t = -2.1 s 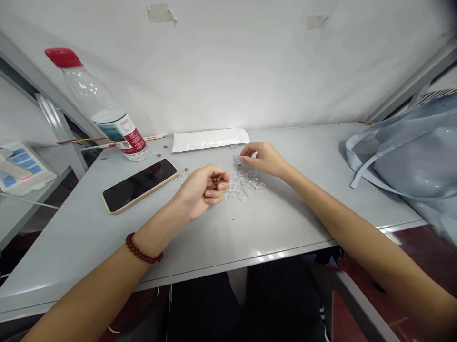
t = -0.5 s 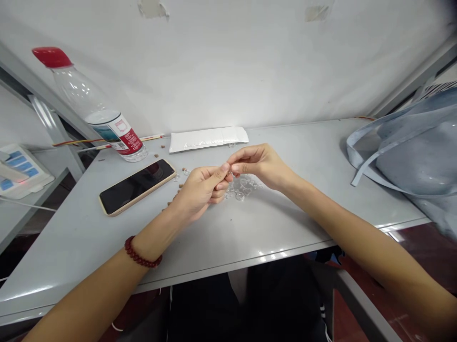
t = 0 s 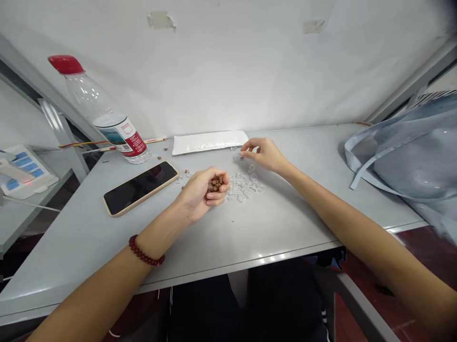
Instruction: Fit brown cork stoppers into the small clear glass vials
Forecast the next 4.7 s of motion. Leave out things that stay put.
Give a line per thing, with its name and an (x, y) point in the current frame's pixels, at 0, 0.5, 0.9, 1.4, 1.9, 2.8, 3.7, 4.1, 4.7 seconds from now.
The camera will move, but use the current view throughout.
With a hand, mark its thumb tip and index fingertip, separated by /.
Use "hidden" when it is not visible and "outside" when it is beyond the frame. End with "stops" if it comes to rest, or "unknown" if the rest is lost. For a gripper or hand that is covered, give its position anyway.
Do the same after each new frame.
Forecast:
handful of brown cork stoppers: (215, 184) (218, 189) (221, 192) (224, 197) (232, 202) hidden (183, 199) stops
left hand: (226, 173)/(225, 183) (230, 173)/(237, 182) (234, 172)/(229, 189) (235, 189)/(234, 197) (244, 195)/(229, 205) (182, 167)/(178, 185) (171, 190)/(174, 192) (175, 188)/(174, 192) (173, 185)/(168, 196)
right hand: (242, 153)/(240, 155) (236, 158)/(229, 156) (235, 166)/(229, 169) (232, 165)/(230, 167) (191, 173)/(185, 178) (191, 182)/(187, 187) (184, 179)/(177, 178) (187, 180)/(178, 181) (210, 181)/(204, 182)

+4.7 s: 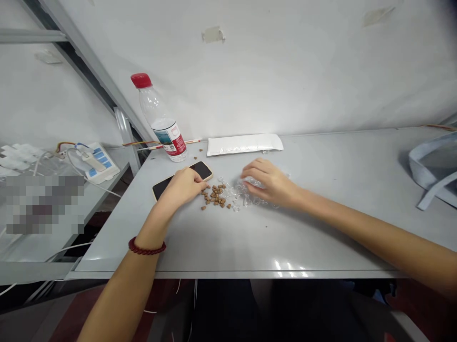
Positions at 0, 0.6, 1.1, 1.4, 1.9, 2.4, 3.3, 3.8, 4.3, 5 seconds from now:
left hand: (209, 183)/(203, 193) (229, 187)/(225, 188) (256, 193)/(249, 194) (258, 197)/(247, 199) (233, 210)/(226, 211) (229, 208)/(229, 210) (253, 199)/(254, 212) (240, 204)/(231, 213) (223, 199)/(219, 205) (230, 203)/(221, 208)
right hand: (246, 183)/(240, 184) (263, 189)/(257, 189) (260, 192)/(252, 196) (265, 196)/(251, 201) (247, 213)/(243, 206) (243, 207)/(240, 207) (256, 200)/(276, 216) (256, 194)/(251, 196) (254, 197)/(244, 201) (249, 197)/(250, 200)

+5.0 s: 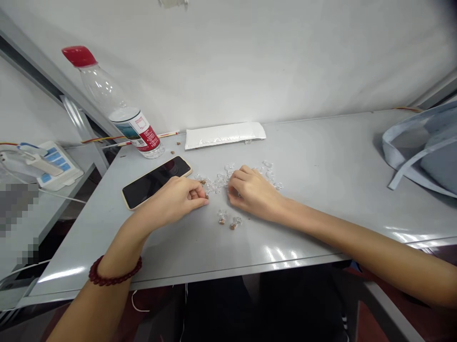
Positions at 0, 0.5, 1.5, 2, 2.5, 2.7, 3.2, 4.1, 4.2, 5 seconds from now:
small clear glass vial: hidden (220, 186) (229, 186) (230, 187) (229, 190) (225, 192) (229, 188) hidden hidden hidden
left hand: (209, 200)/(201, 206) (217, 188)/(224, 181) (230, 184)/(229, 180) (231, 186)/(229, 182) (226, 192)/(226, 191) (230, 278)/(234, 290) (257, 339)/(262, 335) (205, 202)/(206, 205) (204, 201)/(206, 206) (200, 195)/(201, 200)
right hand: (231, 192)/(232, 194) (227, 193)/(224, 192) (235, 193)/(232, 188) (234, 192)/(231, 190) (234, 195)/(232, 195) (232, 195)/(230, 196) (238, 194)/(224, 186) (224, 184)/(215, 188) (222, 185)/(213, 194) (220, 184)/(220, 188)

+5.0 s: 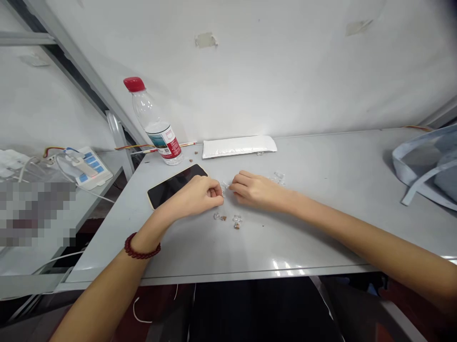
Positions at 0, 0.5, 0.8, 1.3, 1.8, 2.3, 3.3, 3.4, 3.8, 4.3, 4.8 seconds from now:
left hand: (219, 200)/(219, 204) (224, 196)/(225, 196) (227, 198)/(227, 199) (229, 191)/(229, 189) (237, 188)/(236, 188) (239, 189)/(239, 189) (241, 191)/(243, 190) (241, 190)/(243, 190) (233, 194)/(235, 193) (237, 202)/(237, 201) (240, 193)/(241, 196)
right hand: (236, 191)/(235, 195) (225, 245)/(221, 247) (228, 233)/(224, 237) (238, 202)/(233, 205) (240, 196)/(236, 198) (240, 195)/(235, 198) (239, 196)/(233, 197) (239, 196)/(233, 198) (241, 196)/(237, 198) (248, 183)/(246, 184) (245, 189)/(241, 190)

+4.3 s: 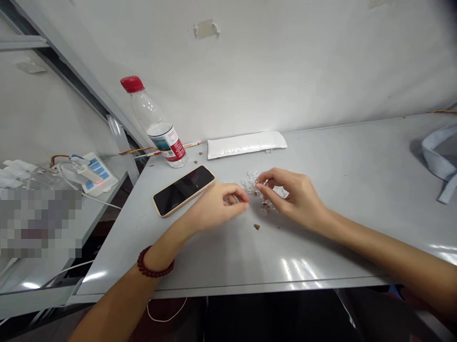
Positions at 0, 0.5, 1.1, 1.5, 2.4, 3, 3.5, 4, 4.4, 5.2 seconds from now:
left hand: (249, 207)/(248, 206) (252, 197)/(253, 200) (250, 193)/(253, 196) (222, 190)/(224, 190) (228, 208)/(225, 211) (236, 201)/(230, 201) (247, 200)/(242, 202) (253, 201)/(240, 201) (252, 208)/(243, 213) (234, 200)/(223, 210)
right hand: (260, 186)/(258, 187) (258, 192)/(253, 193) (253, 196)/(247, 201) (250, 193)/(247, 197) (243, 203)/(230, 204) (247, 191)/(238, 189) (245, 192)/(243, 194) (246, 191)/(246, 201) (248, 204)/(249, 219) (259, 189)/(252, 196)

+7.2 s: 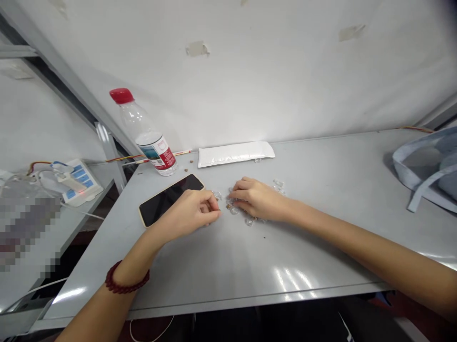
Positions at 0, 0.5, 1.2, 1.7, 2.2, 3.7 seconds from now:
left hand: (222, 214)/(215, 215) (227, 206)/(223, 207) (231, 204)/(223, 205) (212, 227)/(204, 228) (205, 220)/(195, 230) (225, 207)/(221, 208)
right hand: (234, 201)/(231, 204) (234, 202)/(229, 202) (237, 206)/(227, 214) (226, 207)/(221, 197) (221, 213)/(216, 210) (230, 203)/(224, 207)

